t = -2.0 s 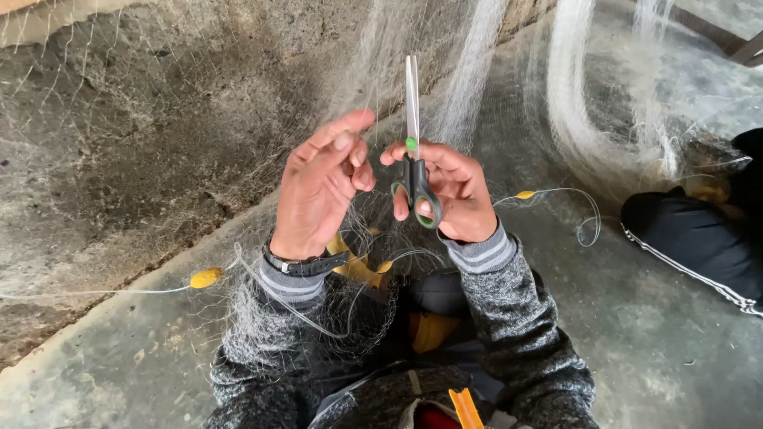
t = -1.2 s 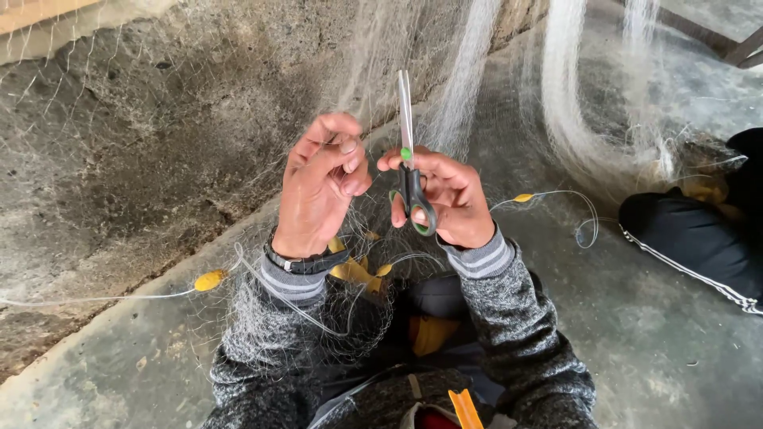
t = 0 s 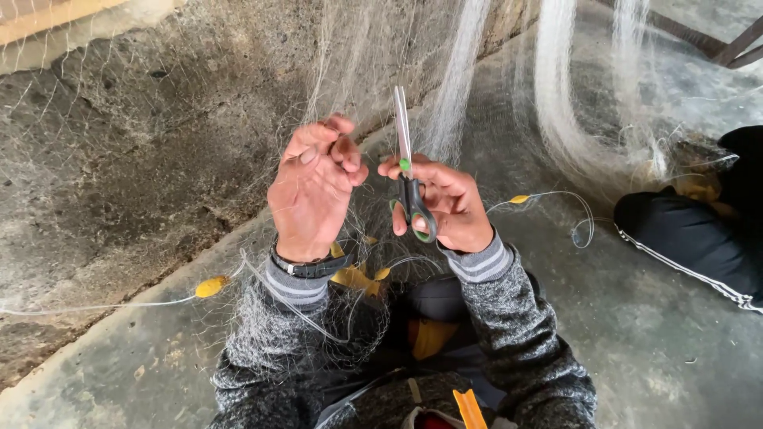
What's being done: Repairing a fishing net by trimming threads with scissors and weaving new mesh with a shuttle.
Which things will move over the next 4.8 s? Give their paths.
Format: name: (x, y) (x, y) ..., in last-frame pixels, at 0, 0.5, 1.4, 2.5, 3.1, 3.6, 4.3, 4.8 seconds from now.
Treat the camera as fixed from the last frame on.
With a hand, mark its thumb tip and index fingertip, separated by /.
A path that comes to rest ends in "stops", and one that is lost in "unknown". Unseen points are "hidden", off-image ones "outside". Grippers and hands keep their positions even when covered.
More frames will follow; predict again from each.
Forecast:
black and green scissors: (407, 175) (424, 154) (413, 168) (410, 162) (407, 160) (404, 158) (404, 159) (436, 156)
white fishing net with yellow floats: (367, 155) (359, 147) (357, 139) stops
left hand: (314, 158)/(331, 138) (287, 157)/(323, 129) (277, 160)/(323, 134) (291, 173)/(348, 145) (281, 170)/(342, 142) (286, 173)/(344, 141) (284, 173)/(345, 141) (279, 169)/(339, 135)
right hand: (414, 228)/(394, 174) (429, 180)/(432, 145) (420, 190)/(416, 152) (434, 181)/(420, 148) (427, 180)/(415, 149) (429, 179)/(414, 147) (429, 178)/(414, 148) (430, 185)/(441, 141)

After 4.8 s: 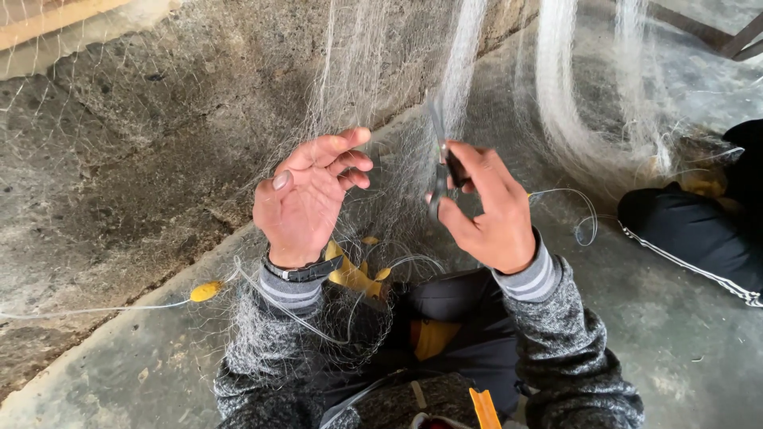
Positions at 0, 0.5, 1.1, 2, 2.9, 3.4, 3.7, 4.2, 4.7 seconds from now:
black and green scissors: (442, 161) (595, 262) (560, 326) hidden hidden hidden hidden hidden hidden
orange netting shuttle: (485, 410) (485, 410) (485, 410) (485, 410) (485, 410) (519, 414) (503, 243) (414, 134) (450, 158)
white fishing net with yellow floats: (358, 149) (360, 143) (330, 141) (340, 153) (345, 158) (349, 164) (358, 166) (371, 150) (354, 157)
left hand: (282, 177)/(342, 141) (171, 196)/(283, 107) (170, 172)/(255, 123) (183, 164)/(257, 134) (169, 152)/(246, 122) (166, 171)/(239, 132) (171, 171)/(245, 134) (190, 161)/(284, 143) (140, 176)/(198, 138)
right hand: (436, 190)/(447, 145) (564, 276)/(583, 279) (546, 345)/(551, 343) (453, 279)/(459, 266) (456, 277)/(462, 266) (540, 368)/(515, 391) (500, 223)/(485, 239) (412, 128)/(401, 130) (446, 149)/(436, 146)

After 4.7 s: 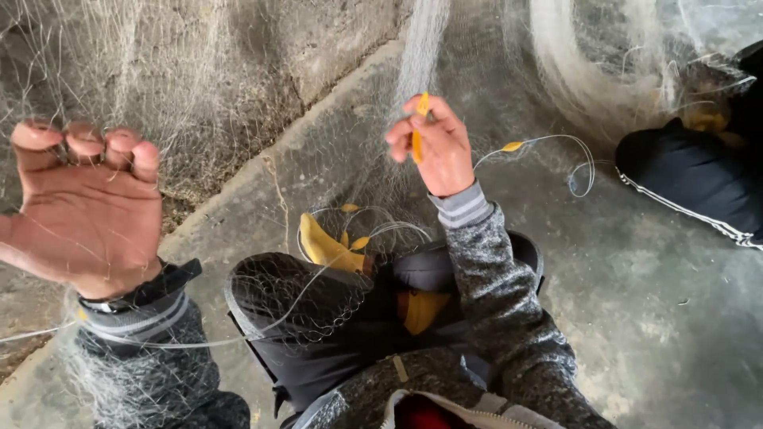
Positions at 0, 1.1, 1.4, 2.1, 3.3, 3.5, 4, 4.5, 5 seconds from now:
orange netting shuttle: (420, 127) (535, 144) (565, 147) (573, 160) (575, 165) (566, 165) (553, 163) stops
white fishing net with yellow floats: (292, 143) (321, 133) (302, 142) (286, 133) (299, 131) (303, 131) (295, 139) (295, 140) (292, 150)
left hand: outside/(52, 142) outside/(2, 152) outside outside outside outside outside outside outside
right hand: (415, 117)/(402, 114) (546, 133)/(527, 139) (581, 132)/(561, 140) (584, 143)/(567, 152) (586, 147)/(571, 156) (576, 148)/(560, 157) (561, 147)/(546, 155) (558, 148)/(542, 156) (556, 150)/(541, 159)

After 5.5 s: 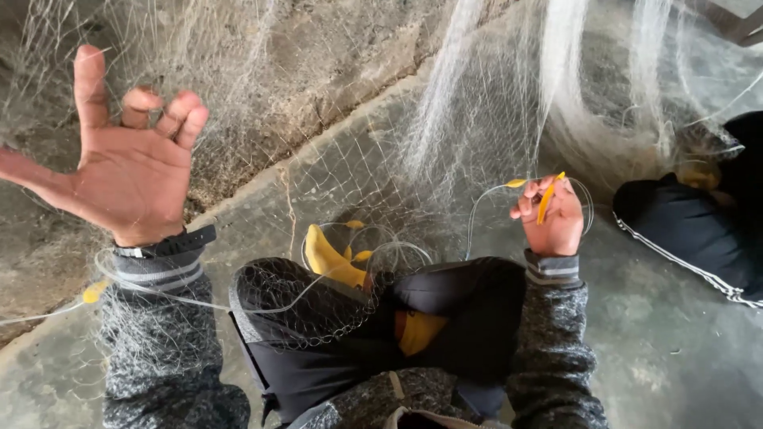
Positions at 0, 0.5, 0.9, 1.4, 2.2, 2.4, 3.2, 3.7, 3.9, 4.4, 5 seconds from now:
orange netting shuttle: (548, 198) (541, 194) (535, 199) (461, 220) (397, 233) (378, 247) (359, 252) (348, 254) (361, 249) (413, 253) (405, 250)
white fishing net with yellow floats: (340, 149) (341, 156) (351, 150) (374, 156) (417, 168) (414, 167) (393, 164) (376, 158) (370, 154) (367, 150) (358, 161)
left hand: (0, 174)/(92, 56) (10, 177)/(95, 71) (45, 175)/(117, 79) (202, 166)/(283, 140) (384, 183)/(396, 168) (338, 157)/(387, 127) (291, 178)/(330, 125) (338, 162)/(347, 155) (309, 156)/(315, 168) (239, 187)/(263, 175) (253, 166)/(268, 164)
right hand: (560, 183)/(544, 188) (554, 180)/(535, 184) (546, 186)/(530, 187) (469, 204)/(448, 207) (399, 235)/(377, 239) (373, 244)/(354, 242) (359, 257)/(338, 248) (349, 255)/(335, 252) (365, 252)/(345, 249) (417, 258)/(387, 249) (408, 252)/(379, 248)

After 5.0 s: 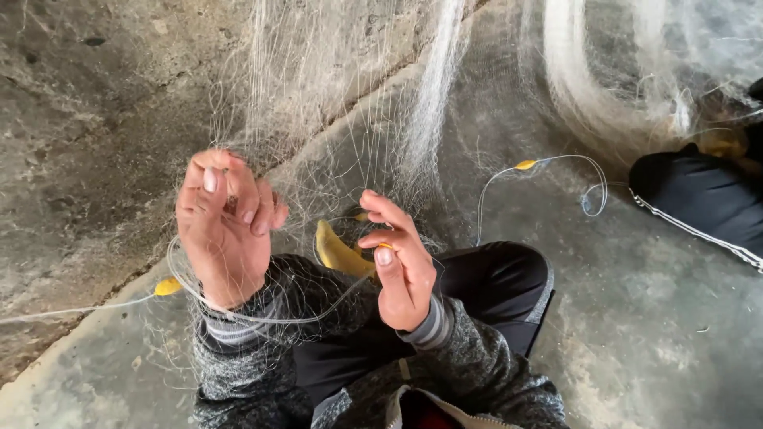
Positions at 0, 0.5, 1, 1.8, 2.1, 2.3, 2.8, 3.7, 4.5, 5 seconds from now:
orange netting shuttle: (385, 248) (348, 259) (352, 268) (402, 154) (378, 138) (435, 145) (543, 173) (516, 210) (528, 211) (567, 211)
white fishing net with yellow floats: (328, 161) (338, 157) (353, 152) (314, 159) (296, 156) (304, 160) (349, 161) (354, 162) (347, 147) (355, 154)
left hand: (218, 173)/(235, 170) (292, 176)/(297, 167) (300, 195)/(299, 186) (219, 172)/(219, 158) (194, 174)/(194, 160) (159, 162)/(161, 153) (172, 161)/(179, 151) (182, 166)/(186, 163) (162, 164)/(167, 166) (156, 159)/(163, 162)
right hand: (385, 250)/(360, 247) (353, 259)/(331, 260) (352, 271)/(325, 261) (406, 139)/(387, 142) (381, 115)/(364, 128) (443, 136)/(432, 140) (560, 157)/(548, 153) (534, 195)/(518, 195) (545, 198)/(531, 196) (585, 196)/(570, 194)

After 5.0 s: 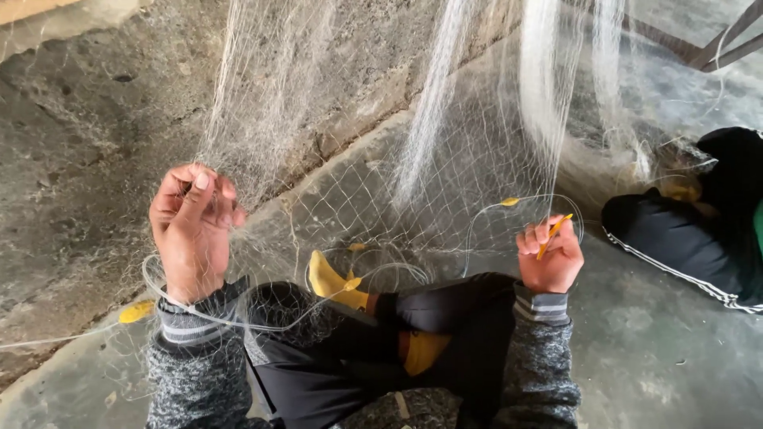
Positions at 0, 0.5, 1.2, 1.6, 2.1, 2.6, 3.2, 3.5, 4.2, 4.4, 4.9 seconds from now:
orange netting shuttle: (552, 236) (594, 239) (623, 233) (636, 229) (620, 220) (608, 214) (600, 215) (598, 204) (600, 194) (602, 196) (627, 199)
white fishing net with yellow floats: (370, 179) (384, 188) (394, 208) (399, 206) (405, 198) (397, 190) (401, 187) (400, 175) (389, 167) (391, 165) (400, 169)
left hand: (202, 174)/(207, 177) (213, 175)/(216, 181) (196, 187)/(209, 197) (181, 189)/(194, 201) (206, 182)/(202, 197) (220, 179)/(217, 189) (216, 191)/(220, 194) (208, 190)/(218, 197) (226, 164)/(233, 166) (230, 162)/(238, 165) (232, 169)/(239, 172)
right hand: (567, 224)/(554, 221) (614, 228)/(597, 225) (641, 217)/(624, 218) (654, 215)/(637, 216) (636, 205)/(618, 207) (622, 199)/(606, 201) (613, 197)/(598, 199) (608, 189)/(597, 190) (609, 181)/(598, 183) (609, 182)/(600, 185) (635, 185)/(623, 187)

